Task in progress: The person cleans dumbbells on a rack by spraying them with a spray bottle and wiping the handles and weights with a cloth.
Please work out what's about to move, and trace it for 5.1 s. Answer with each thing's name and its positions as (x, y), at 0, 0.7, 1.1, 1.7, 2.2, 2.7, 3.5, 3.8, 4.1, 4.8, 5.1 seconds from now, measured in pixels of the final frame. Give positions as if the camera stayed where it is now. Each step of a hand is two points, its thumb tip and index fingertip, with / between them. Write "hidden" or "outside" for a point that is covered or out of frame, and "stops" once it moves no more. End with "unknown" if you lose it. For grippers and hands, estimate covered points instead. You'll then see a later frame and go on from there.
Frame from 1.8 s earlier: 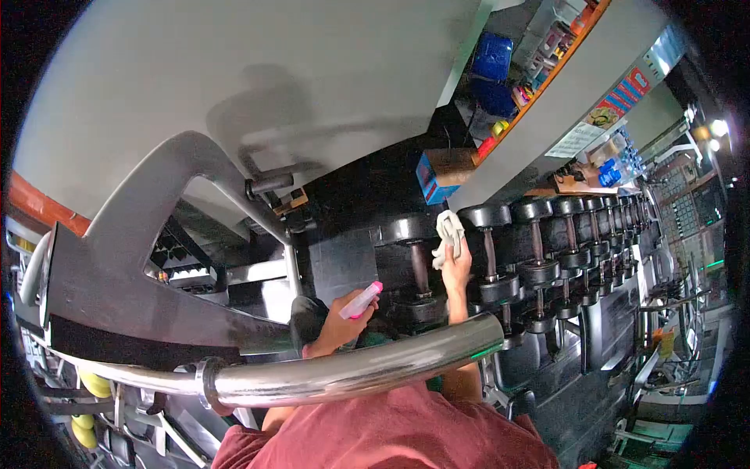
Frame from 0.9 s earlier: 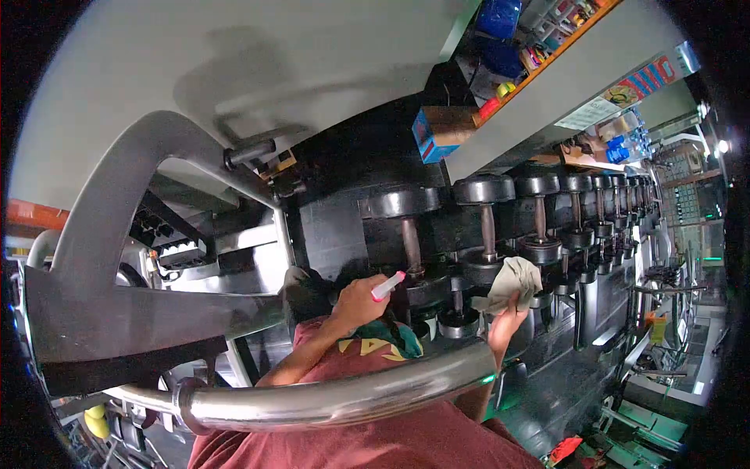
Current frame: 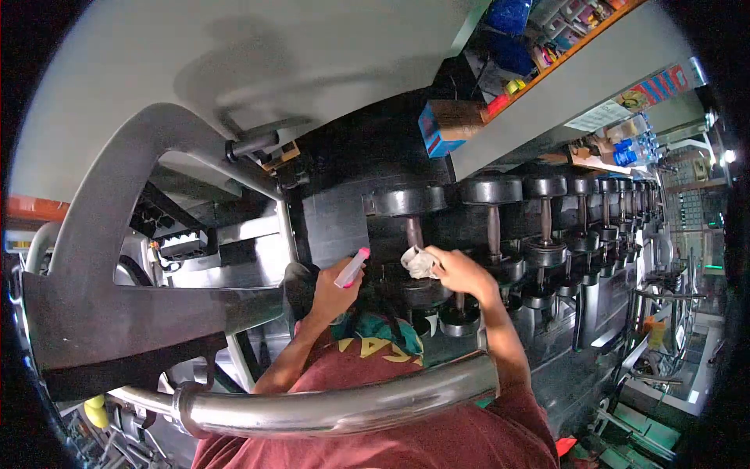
clear spray bottle with pink nozzle: (350, 270) (345, 274) (334, 271) (337, 273) (356, 293) (340, 321) (357, 419) (364, 402) (386, 378) (395, 365) (385, 382)
off-white cleaning cloth: (420, 263) (387, 274) (433, 249) (390, 257) (445, 250) (485, 301) (461, 385) (476, 376) (496, 353) (461, 277) (400, 291)
left hand: (360, 273)/(361, 265) (358, 275)/(357, 268) (350, 271)/(349, 265) (350, 276)/(351, 269) (370, 301)/(372, 293) (360, 317)/(357, 312) (373, 421)/(374, 415) (380, 403)/(379, 395) (400, 378)/(398, 369) (406, 365)/(405, 358) (397, 380)/(396, 375)
right hand: (434, 268)/(426, 250) (412, 277)/(396, 267) (439, 259)/(437, 244) (405, 267)/(400, 247) (456, 264)/(459, 246) (490, 305)/(496, 290) (466, 396)/(472, 379) (479, 386)/(483, 372) (501, 363)/(509, 347) (462, 294)/(469, 279) (382, 313)/(371, 306)

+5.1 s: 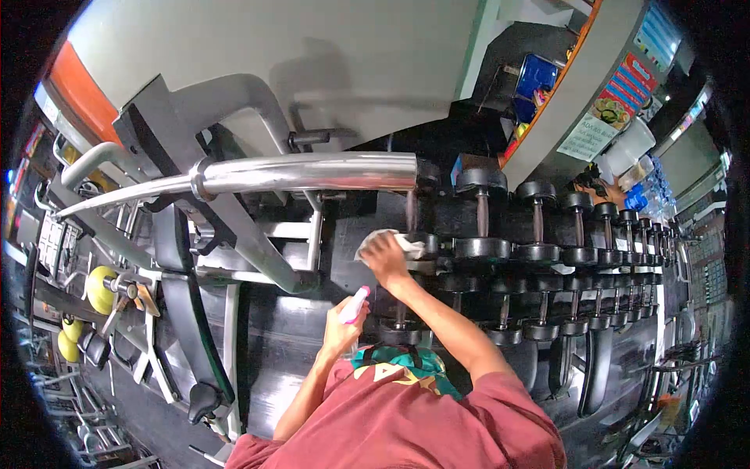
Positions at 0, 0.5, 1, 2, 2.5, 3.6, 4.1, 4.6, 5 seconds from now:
clear spray bottle with pink nozzle: (353, 308) (344, 309) (360, 309) (362, 312) (344, 314) (340, 319) (341, 318) (331, 325) (337, 320)
off-white cleaning cloth: (390, 244) (388, 250) (436, 241) (391, 238) (391, 243) (436, 266) (397, 293) (403, 268) (407, 295)
left hand: (365, 309)/(366, 306) (358, 308)/(359, 303) (372, 311)/(373, 307) (378, 315)/(379, 308) (359, 316)/(360, 310) (354, 321)/(356, 316) (355, 321)/(357, 313) (343, 327)/(345, 320) (351, 319)/(352, 313)
right hand: (371, 261)/(363, 252) (378, 267)/(373, 262) (433, 255)/(444, 240) (369, 261)/(367, 255) (377, 264)/(369, 258) (438, 258)/(442, 252) (406, 284)/(399, 281) (418, 263)/(416, 261) (414, 291)/(404, 291)

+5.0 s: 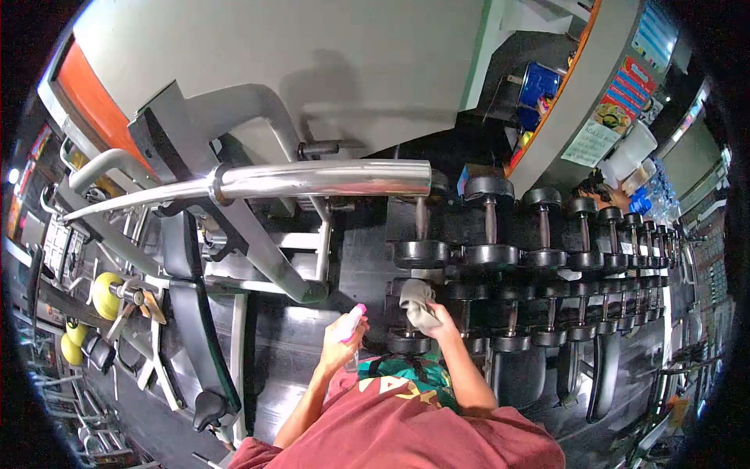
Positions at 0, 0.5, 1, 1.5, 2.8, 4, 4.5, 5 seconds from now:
clear spray bottle with pink nozzle: (350, 326) (343, 330) (354, 323) (361, 325) (373, 332) (360, 336) stops
off-white cleaning cloth: (417, 303) (385, 271) (446, 273) (409, 250) (443, 275) (401, 251) (456, 256) (440, 277)
left hand: (364, 325)/(365, 319) (357, 331)/(358, 324) (366, 325)/(367, 318) (374, 326)/(376, 319) (386, 334)/(387, 329) (373, 340)/(375, 329) stops
right hand: (424, 299)/(415, 299) (404, 265)/(399, 261) (462, 270)/(456, 263) (415, 269)/(403, 254) (445, 276)/(452, 265) (410, 263)/(395, 256) (455, 269)/(462, 258) (436, 280)/(441, 272)

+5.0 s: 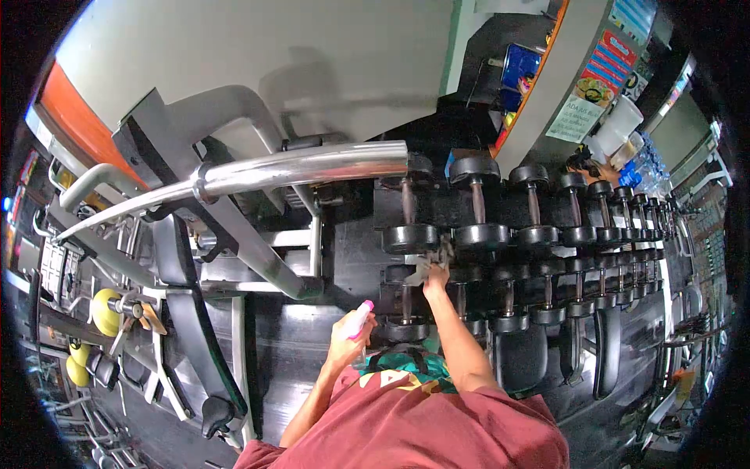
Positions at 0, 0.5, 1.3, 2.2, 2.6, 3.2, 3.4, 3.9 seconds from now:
clear spray bottle with pink nozzle: (359, 321) (357, 319) (343, 319) (347, 337) (362, 317) (382, 310) (388, 313) (402, 341)
off-white cleaning cloth: (432, 261) (398, 227) (387, 237) (443, 351) (443, 379) (464, 379) (471, 350) (406, 277)
left hand: (371, 324)/(372, 316) (370, 322)/(372, 314) (357, 319)/(357, 310) (358, 338)/(359, 333) (371, 314)/(370, 309) (390, 309)/(386, 304) (397, 313)/(396, 309) (412, 335)/(410, 335)
right hand: (428, 265)/(433, 257) (399, 241)/(386, 233) (400, 249)/(387, 245) (442, 355)/(452, 344) (451, 387)/(448, 372) (476, 385)/(471, 373) (480, 350)/(478, 339) (398, 283)/(394, 273)

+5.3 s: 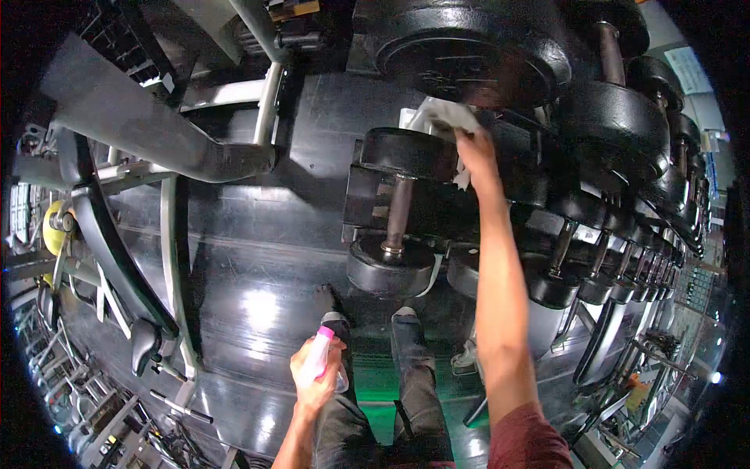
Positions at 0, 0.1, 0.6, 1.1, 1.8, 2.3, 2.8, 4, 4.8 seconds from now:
clear spray bottle with pink nozzle: (319, 355) (316, 354) (324, 356) (318, 353) (318, 364) (322, 369) (317, 371) (351, 327) (365, 321)
off-white cleaning cloth: (448, 123) (435, 123) (456, 132) (364, 140) (441, 204) (411, 196) (328, 224) (487, 279) (449, 207)
left hand: (336, 351)/(336, 343) (334, 349)/(334, 342) (341, 352)/(341, 347) (335, 347)/(335, 341) (336, 362)/(335, 355) (339, 367)/(339, 360) (333, 371)/(332, 362) (370, 324)/(365, 313) (381, 317)/(380, 308)
right hand: (456, 133)/(457, 119) (445, 123)/(450, 116) (461, 119)/(455, 116) (384, 142)/(369, 126) (445, 220)/(450, 205) (436, 178)/(431, 174) (352, 207)/(336, 204) (506, 291)/(497, 273) (442, 240)/(451, 218)

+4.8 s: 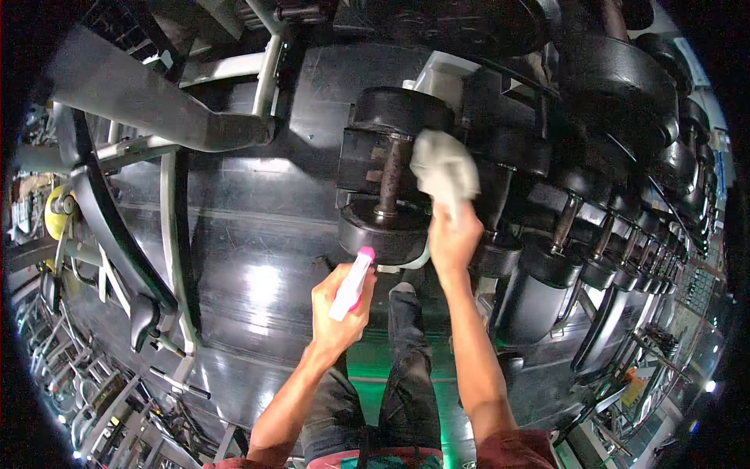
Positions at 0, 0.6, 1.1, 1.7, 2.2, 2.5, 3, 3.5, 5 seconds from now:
clear spray bottle with pink nozzle: (352, 286) (328, 308) (337, 322) (323, 323) (331, 318) (341, 323) (356, 323) (358, 343) (307, 383)
off-white cleaning cloth: (444, 170) (405, 189) (354, 213) (411, 204) (361, 195) (370, 216) (444, 213) (496, 211) (467, 405)
left hand: (369, 282)/(368, 273) (347, 301)/(347, 294) (354, 310)/(356, 309) (340, 314)/(341, 310) (348, 309)/(348, 304) (358, 315)/(359, 312) (371, 318)/(372, 314) (381, 338)/(379, 329) (322, 386)/(324, 376)
right hand: (436, 205)/(446, 181) (405, 188)/(419, 201) (389, 225)/(372, 198) (427, 215)/(419, 198) (350, 204)/(347, 199) (405, 225)/(384, 209) (470, 224)/(462, 198) (499, 231)/(509, 207) (479, 416)/(478, 391)

